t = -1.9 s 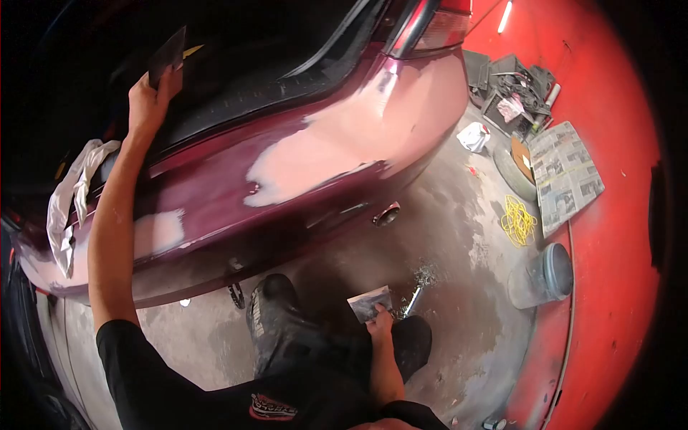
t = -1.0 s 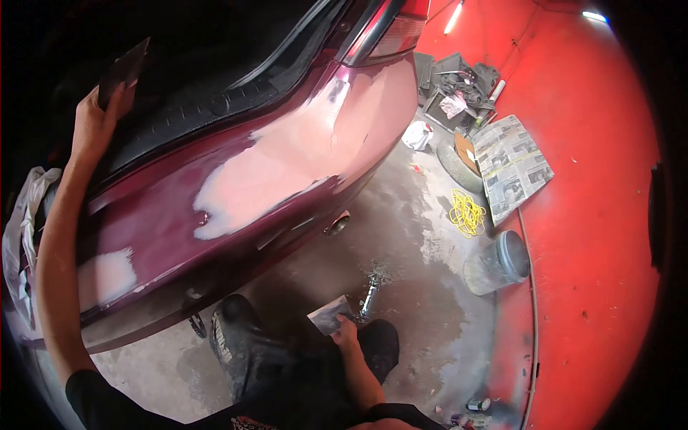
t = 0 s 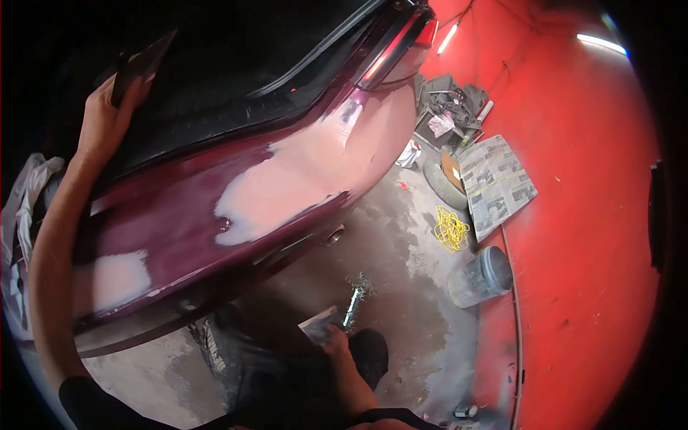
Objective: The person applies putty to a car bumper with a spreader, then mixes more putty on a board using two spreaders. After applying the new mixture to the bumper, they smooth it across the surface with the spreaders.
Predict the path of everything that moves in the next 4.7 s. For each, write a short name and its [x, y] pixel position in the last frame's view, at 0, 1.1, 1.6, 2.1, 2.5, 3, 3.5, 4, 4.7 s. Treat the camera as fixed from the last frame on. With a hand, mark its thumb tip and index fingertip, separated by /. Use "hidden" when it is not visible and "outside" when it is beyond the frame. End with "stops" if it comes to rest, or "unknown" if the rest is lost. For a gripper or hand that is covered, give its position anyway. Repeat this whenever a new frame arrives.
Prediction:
metal putty spreader: [144, 64] [190, 285] [334, 310] [336, 299] [334, 284] [341, 317] [325, 312] [324, 311] [305, 307]
metal putty spreader: [320, 326] [347, 311] [391, 320] [356, 340] [360, 320] [377, 325] [341, 342] [355, 329] [335, 351]
left hand: [137, 80]/[139, 76] [178, 292]/[166, 277] [335, 303]/[338, 306] [329, 295]/[329, 316] [337, 290]/[340, 290] [335, 307]/[342, 311] [327, 316]/[321, 324] [328, 312]/[328, 319] [306, 309]/[313, 305]
right hand: [328, 325]/[324, 321] [353, 316]/[353, 309] [397, 326]/[394, 315] [354, 354]/[347, 342] [364, 333]/[369, 318] [380, 331]/[376, 319] [345, 360]/[333, 348] [359, 340]/[354, 319] [350, 355]/[344, 341]

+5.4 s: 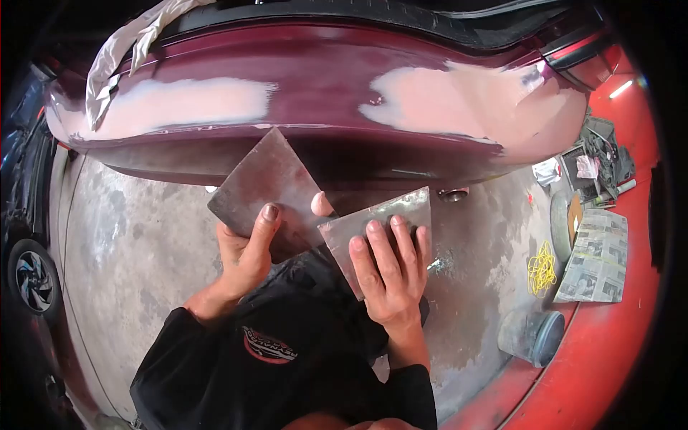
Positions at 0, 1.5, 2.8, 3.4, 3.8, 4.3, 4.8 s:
metal putty spreader: [271, 193] [128, 53] [127, 56] [127, 55] stops
metal putty spreader: [378, 239] [186, 160] [183, 172] [181, 171] [201, 169] [193, 167] [192, 163]
left hand: [269, 206]/[274, 210] [113, 49]/[118, 44] [112, 47]/[111, 45] [111, 46]/[113, 42] stops
right hand: [360, 261]/[357, 238] [172, 188]/[159, 154] [170, 193]/[155, 159] [167, 191]/[153, 161] [185, 189]/[169, 156] [178, 193]/[164, 155] [175, 188]/[158, 157]

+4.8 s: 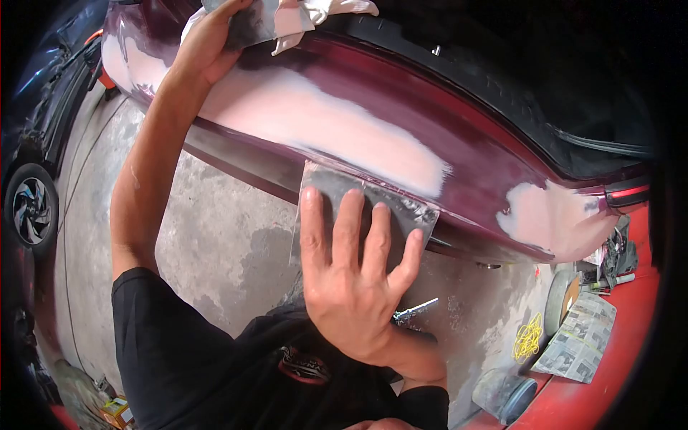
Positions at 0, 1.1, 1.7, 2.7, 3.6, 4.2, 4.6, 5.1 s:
metal putty spreader: [261, 19] [351, 120] [232, 26] [236, 31] [237, 30] [237, 25] [208, 42] [185, 58]
metal putty spreader: [363, 220] [442, 253] [408, 234] [405, 228] [417, 253] [424, 269] [414, 301] [484, 358]
left hand: [241, 1]/outside [343, 130]/[351, 134] [212, 17]/[219, 14] [218, 20]/[227, 15] [217, 20]/[226, 14] [218, 19]/[224, 17] [215, 89]/[213, 77] [212, 155]/[200, 140]
right hand: [324, 234]/[318, 194] [406, 270]/[407, 234] [373, 248]/[374, 207] [371, 238]/[370, 201] [391, 253]/[391, 221] [391, 279]/[392, 245] [366, 409]/[375, 378] [453, 410]/[485, 380]

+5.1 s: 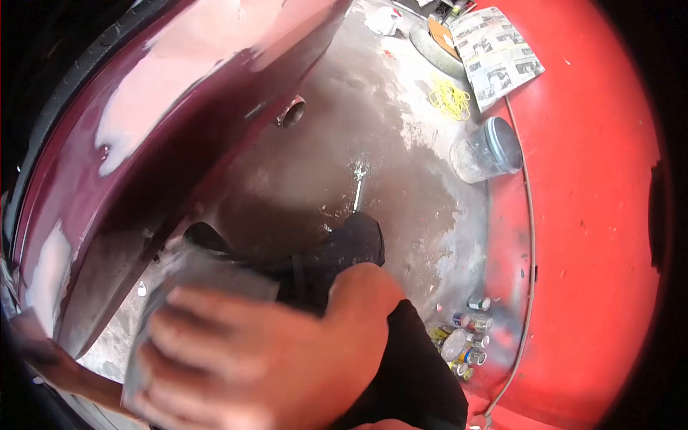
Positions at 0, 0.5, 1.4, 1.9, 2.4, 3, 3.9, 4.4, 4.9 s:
metal putty spreader: [29, 331] [254, 221] [284, 183] [284, 223] [288, 205] [272, 218] [327, 214] [303, 193] [283, 203]
metal putty spreader: [193, 317] [351, 192] [301, 213] [350, 184] [334, 237] [380, 186] [351, 191] [320, 220] [322, 231]
left hand: [89, 339]/[80, 340] [244, 220]/[250, 214] [277, 192]/[292, 202] [282, 224]/[286, 225] [283, 198]/[285, 203] [274, 222]/[281, 225] [317, 226]/[319, 220] [293, 200]/[288, 203] [286, 209]/[284, 205]
right hand: [199, 416]/[161, 378] [354, 214]/[348, 187] [308, 224]/[304, 204] [363, 170]/[358, 168] [336, 223]/[335, 219] [392, 194]/[390, 192] [366, 183]/[354, 187] [325, 213]/[322, 211] [335, 211]/[326, 210]

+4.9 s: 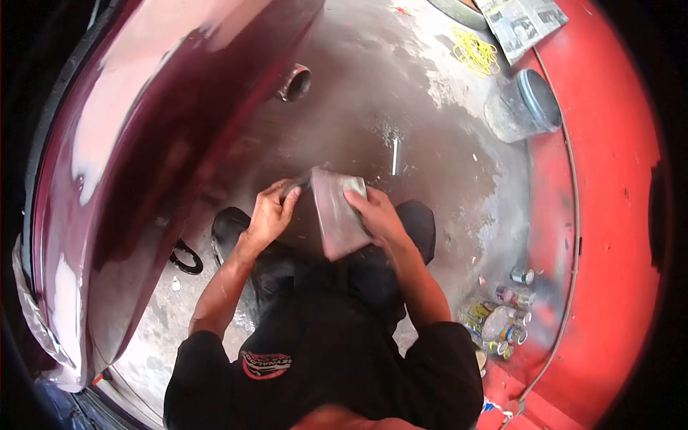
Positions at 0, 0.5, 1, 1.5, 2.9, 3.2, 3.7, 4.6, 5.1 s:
metal putty spreader: [295, 185] [301, 192] [280, 175] [308, 193] [315, 205] [274, 176] [279, 182] [314, 167] [302, 187]
metal putty spreader: [342, 212] [352, 173] [323, 185] [318, 167] [350, 162] [327, 216] [352, 180] [339, 201] [328, 191]
left hand: [298, 191]/[297, 187] [295, 192]/[299, 199] [273, 175]/[277, 171] [286, 189]/[301, 193] [317, 212]/[319, 201] [278, 188]/[276, 197] [276, 188]/[279, 183] [306, 175]/[303, 180] [298, 193]/[306, 193]
right hand: [354, 188]/[346, 187] [349, 184]/[350, 178] [332, 198]/[330, 180] [322, 181]/[319, 159] [356, 158]/[357, 160] [333, 201]/[333, 202] [363, 172]/[360, 164] [337, 181]/[322, 189] [342, 189]/[344, 184]

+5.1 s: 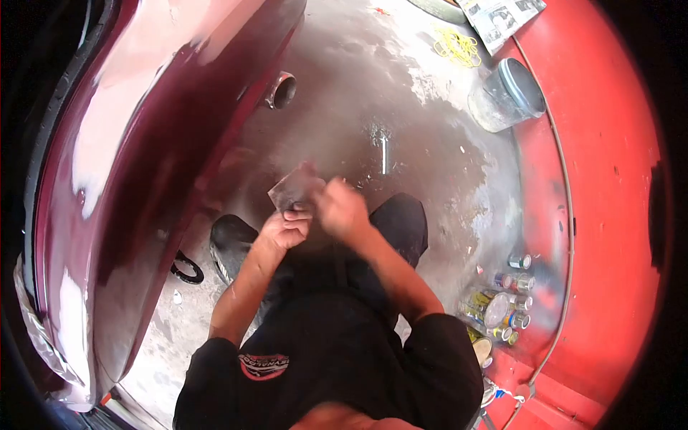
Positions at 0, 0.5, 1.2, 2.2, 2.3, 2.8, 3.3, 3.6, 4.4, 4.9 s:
metal putty spreader: [295, 190] [292, 169] [309, 192] [314, 217] [303, 203] [326, 233] [369, 402] hidden hidden hidden
metal putty spreader: [319, 191] [313, 209] [372, 152] [315, 186] [321, 186] [340, 200] [432, 279] hidden hidden hidden
left hand: [291, 196]/[298, 195] [279, 174]/[293, 177] [300, 183]/[311, 186] [303, 201]/[308, 205] [305, 205]/[309, 212] [320, 213]/[321, 228] [352, 383]/[361, 369] unknown
right hand: [333, 188]/[335, 183] [315, 214]/[309, 196] [382, 144]/[369, 147] [169, 339]/[153, 326] [188, 290]/[181, 280] unknown

